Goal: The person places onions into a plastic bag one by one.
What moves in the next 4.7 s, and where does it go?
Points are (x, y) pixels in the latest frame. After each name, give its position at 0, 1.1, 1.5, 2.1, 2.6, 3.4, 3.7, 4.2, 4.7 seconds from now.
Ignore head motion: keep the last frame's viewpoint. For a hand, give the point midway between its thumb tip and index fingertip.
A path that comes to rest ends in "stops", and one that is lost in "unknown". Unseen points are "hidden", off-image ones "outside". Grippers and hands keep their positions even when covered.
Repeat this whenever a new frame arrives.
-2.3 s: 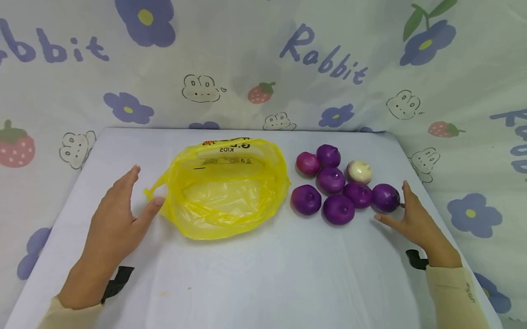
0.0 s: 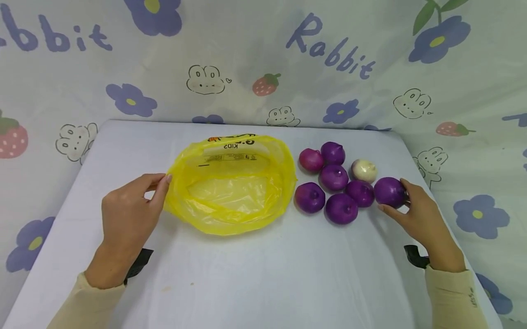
purple onion: (390, 192) (356, 189) (337, 185) (291, 183) (261, 178) (232, 176) (222, 176) (209, 171) (200, 171)
right hand: (385, 195) (350, 195) (331, 190) (285, 187) (253, 182) (223, 181) (213, 180) (200, 173) (191, 170)

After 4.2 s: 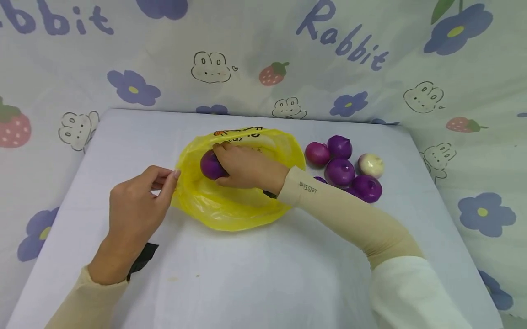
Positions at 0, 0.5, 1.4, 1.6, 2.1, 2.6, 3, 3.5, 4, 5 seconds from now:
purple onion: (215, 164) (205, 164) (202, 156) stops
right hand: (205, 166) (195, 162) (193, 157) (193, 155) (191, 158) (197, 158) (199, 156) (201, 162) (206, 182) (259, 194)

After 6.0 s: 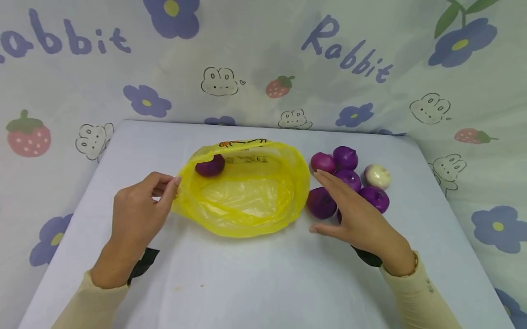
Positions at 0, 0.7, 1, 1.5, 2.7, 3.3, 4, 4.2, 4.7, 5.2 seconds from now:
purple onion: (349, 211) (349, 211) (349, 211) (349, 211) (345, 212) (343, 212) (348, 211) (348, 208) (342, 198) (319, 196)
right hand: (304, 204) (315, 211) (322, 211) (336, 214) (340, 221) (342, 219) (346, 219) (345, 218) (342, 211) (324, 208)

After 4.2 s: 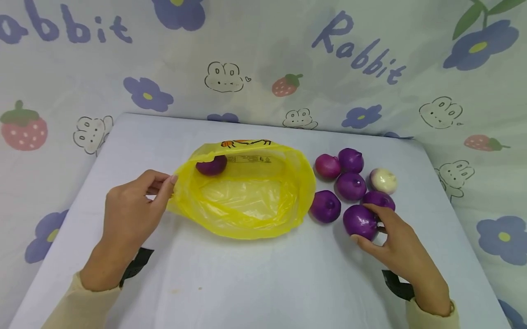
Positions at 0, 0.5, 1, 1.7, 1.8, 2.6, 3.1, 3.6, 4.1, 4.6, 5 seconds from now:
purple onion: (361, 222) (356, 215) (337, 213) (301, 204) (296, 204) (280, 202) (262, 193) (248, 194) (236, 189) (233, 176) (235, 167)
right hand: (350, 223) (347, 217) (329, 213) (293, 207) (287, 207) (270, 203) (253, 193) (239, 197) (226, 193) (221, 176) (222, 164)

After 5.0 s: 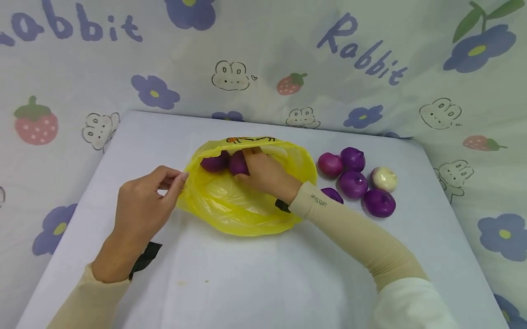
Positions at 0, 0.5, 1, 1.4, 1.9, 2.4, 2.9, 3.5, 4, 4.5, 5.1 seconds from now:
right hand: (228, 161) (231, 155) (233, 154) (231, 155) (239, 161) (240, 161) (240, 162) (239, 167) (251, 185) (272, 200) (304, 206)

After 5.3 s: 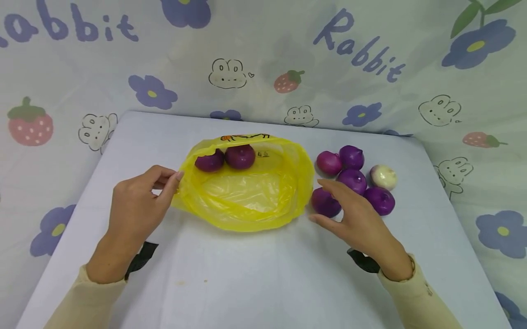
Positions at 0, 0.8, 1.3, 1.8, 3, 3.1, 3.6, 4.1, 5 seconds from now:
purple onion: (326, 202) (326, 202) (327, 199) (327, 198) (327, 197) (327, 197) (328, 201) (320, 195) (274, 196)
right hand: (307, 202) (320, 204) (321, 203) (321, 202) (320, 200) (320, 200) (322, 204) (312, 203) (266, 203)

